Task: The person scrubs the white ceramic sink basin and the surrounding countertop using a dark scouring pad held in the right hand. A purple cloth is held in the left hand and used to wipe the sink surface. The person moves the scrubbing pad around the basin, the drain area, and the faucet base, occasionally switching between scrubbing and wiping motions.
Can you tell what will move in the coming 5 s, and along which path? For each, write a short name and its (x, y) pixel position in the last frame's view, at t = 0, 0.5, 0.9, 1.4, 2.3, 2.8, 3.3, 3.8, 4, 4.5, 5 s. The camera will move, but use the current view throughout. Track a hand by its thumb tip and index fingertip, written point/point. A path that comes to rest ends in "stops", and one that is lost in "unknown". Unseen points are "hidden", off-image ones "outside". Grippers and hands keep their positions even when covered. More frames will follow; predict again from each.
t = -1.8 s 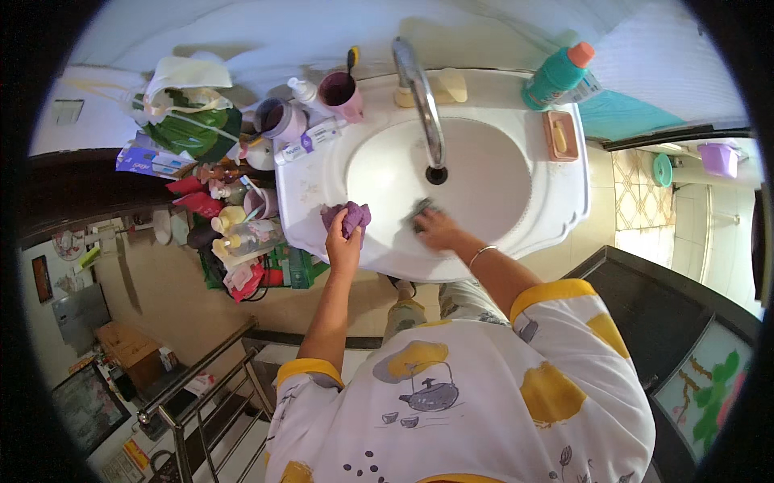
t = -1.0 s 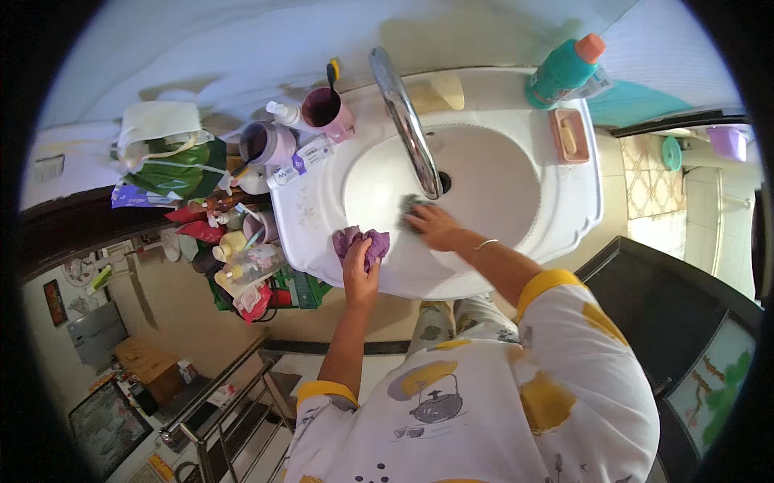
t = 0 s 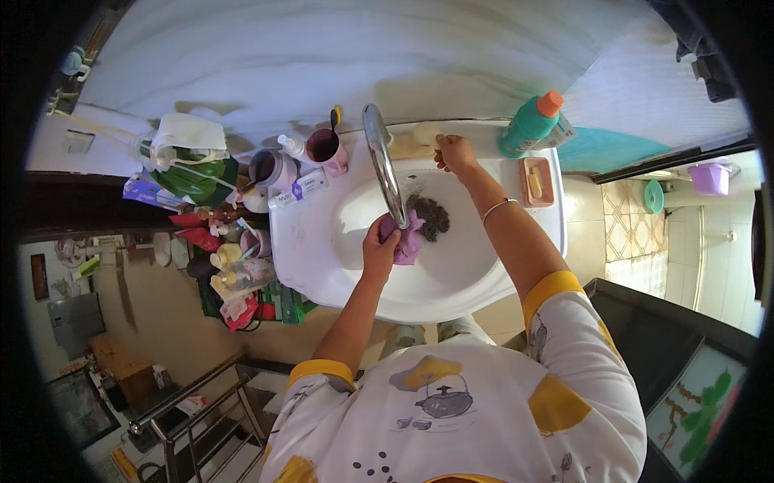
purple cloth: (403, 237) (418, 242) (372, 263) (383, 256) (365, 252) (335, 246) (355, 249) (382, 259) (386, 255) (383, 249) (403, 249)
dark scouring pad: (429, 216) (429, 216) (424, 217) (422, 254) (415, 223) (363, 257) (429, 268) (476, 219) (424, 280) (463, 242) (528, 220)
left hand: (398, 233)/(390, 216) (394, 229)/(397, 222) (361, 251)/(363, 246) (366, 247)/(368, 242) (358, 251)/(355, 240) (326, 248)/(322, 236) (343, 246)/(342, 236) (376, 256)/(374, 244) (378, 251)/(375, 239) (377, 244)/(374, 233) (397, 245)/(393, 234)
right hand: (436, 135)/(434, 151) (460, 216)/(455, 226) (416, 248)/(410, 227) (424, 258)/(418, 243) (424, 250)/(418, 235) (371, 272)/(357, 256) (436, 282)/(431, 273) (479, 240)/(478, 230) (428, 292)/(425, 282) (468, 251)/(462, 242) (525, 239)/(524, 212)

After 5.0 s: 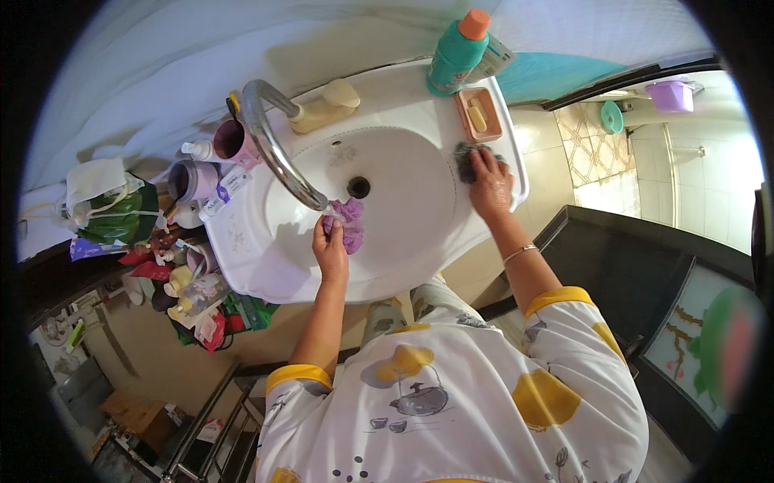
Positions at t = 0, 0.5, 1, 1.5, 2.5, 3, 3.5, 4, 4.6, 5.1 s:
purple cloth: (345, 225) (334, 228) (315, 236) (309, 248) (302, 242) (309, 248) (280, 240) (254, 235) (236, 236) (226, 233)
dark scouring pad: (475, 162) (494, 179) (426, 234) (435, 243) (426, 246) (481, 199) (313, 284) (410, 268) (304, 222) (310, 276)
left hand: (337, 222)/(331, 211) (324, 224)/(319, 214) (305, 233)/(301, 221) (300, 245)/(298, 231) (293, 240)/(292, 226) (299, 245)/(297, 231) (267, 237)/(266, 220) (235, 232)/(236, 214) (217, 233)/(218, 214) (208, 232)/(210, 215)
right hand: (477, 182)/(470, 154) (500, 203)/(485, 181) (439, 244)/(425, 233) (452, 253)/(439, 236) (438, 262)/(433, 239) (478, 224)/(486, 199) (330, 300)/(308, 286) (419, 282)/(397, 275) (310, 233)/(298, 225) (320, 295)/(304, 285)

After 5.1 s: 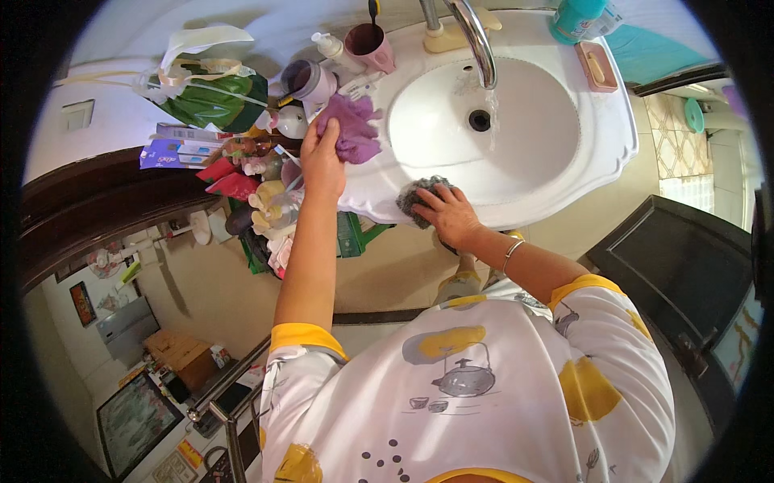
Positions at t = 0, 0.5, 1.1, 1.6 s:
purple cloth: (351, 127) (312, 172) (325, 175) (327, 182)
dark scouring pad: (423, 199) (365, 184) (372, 191) (376, 192)
left hand: (331, 120)/(333, 108) (296, 168)/(295, 157) (314, 173)/(310, 163) (318, 182)/(314, 173)
right hand: (431, 222)/(415, 208) (369, 210)/(351, 196) (377, 213)/(363, 200) (382, 213)/(369, 202)

